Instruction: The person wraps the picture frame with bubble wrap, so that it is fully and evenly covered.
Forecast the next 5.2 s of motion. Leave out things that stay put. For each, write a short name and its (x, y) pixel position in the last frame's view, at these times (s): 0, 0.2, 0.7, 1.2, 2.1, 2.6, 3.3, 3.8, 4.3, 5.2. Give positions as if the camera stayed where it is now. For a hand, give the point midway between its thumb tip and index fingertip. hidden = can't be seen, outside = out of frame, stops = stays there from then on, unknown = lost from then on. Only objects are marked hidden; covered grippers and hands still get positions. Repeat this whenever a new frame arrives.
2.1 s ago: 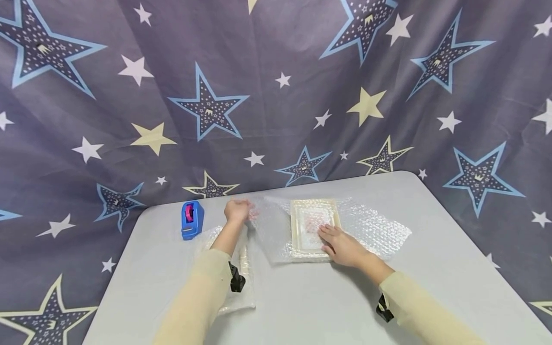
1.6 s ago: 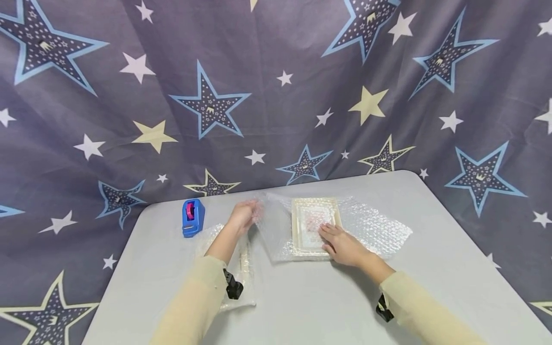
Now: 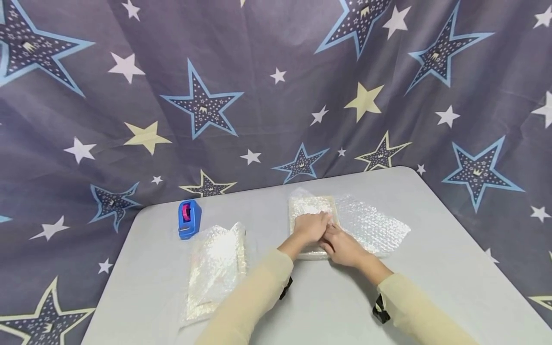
clear bubble wrap sheet: (344, 225) (344, 226) (344, 224) (343, 223) (343, 222) (343, 221) (343, 226) (345, 226) (339, 225) (313, 220)
left hand: (321, 216) (319, 214) (321, 211) (307, 229) stops
right hand: (314, 239) (315, 239) (316, 237) (315, 238) (320, 226) (321, 227) (384, 215) (388, 236) (376, 218) (305, 230)

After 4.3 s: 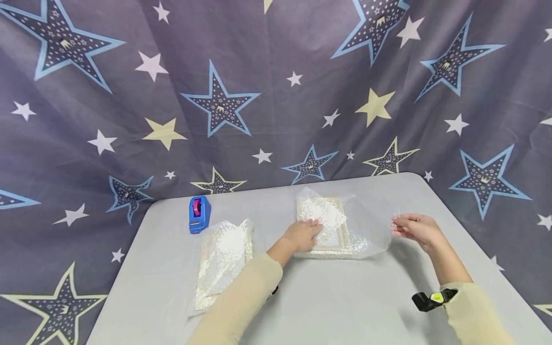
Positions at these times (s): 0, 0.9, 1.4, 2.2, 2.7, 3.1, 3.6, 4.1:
clear bubble wrap sheet: (346, 226) (321, 220) (320, 222) stops
left hand: (314, 231) (312, 233) (310, 228) (305, 234) (305, 235) (305, 235) (304, 234) (284, 215)
right hand: (383, 220) (313, 229) (316, 236) (312, 237) (324, 234) (321, 239) stops

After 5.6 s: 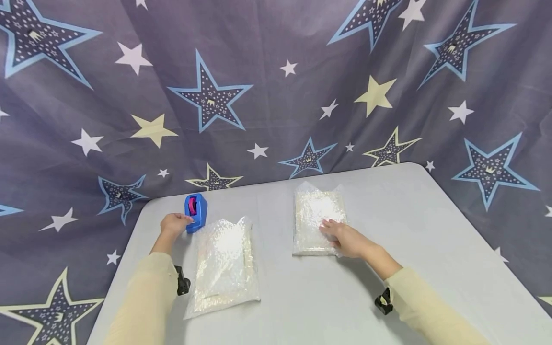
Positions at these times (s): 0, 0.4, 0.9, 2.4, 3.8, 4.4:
piece of clear tape: hidden hidden hidden (184, 214) (187, 237) (189, 236)

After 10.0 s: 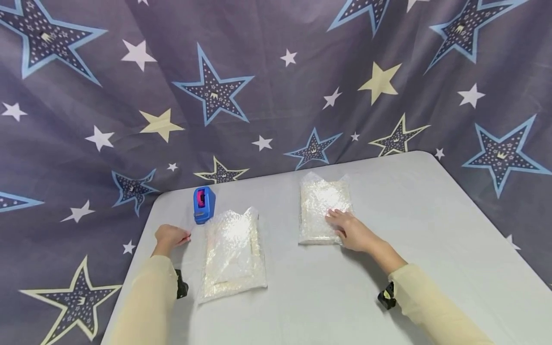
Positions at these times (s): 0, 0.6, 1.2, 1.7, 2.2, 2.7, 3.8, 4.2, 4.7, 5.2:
piece of clear tape: (191, 234) (207, 206) (289, 189) (320, 201) (326, 201) (323, 202) hidden hidden hidden hidden
left hand: (184, 233) (203, 204) (285, 189) (314, 199) (316, 201) (316, 200) (304, 199) (297, 198) (307, 204) (311, 207)
right hand: (326, 223) (326, 223) (327, 223) (327, 223) (327, 223) (326, 223) (326, 223) (326, 223) (326, 224) (322, 210)

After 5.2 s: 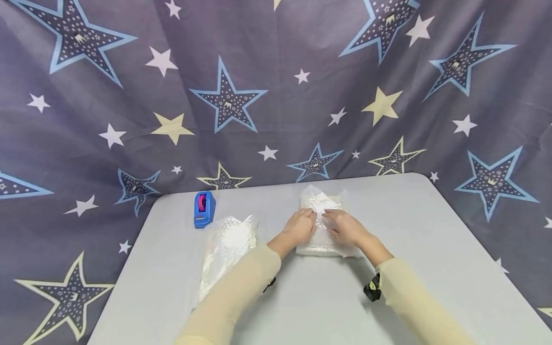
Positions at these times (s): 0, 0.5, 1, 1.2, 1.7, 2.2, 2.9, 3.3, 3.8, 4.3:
left hand: (310, 219) (310, 220) (310, 219) (309, 218) (306, 219) (306, 219) (298, 222) (297, 224) (289, 220) unknown
right hand: (321, 222) (318, 223) (318, 222) (319, 221) (321, 223) (320, 223) (344, 217) (343, 220) (332, 213) unknown

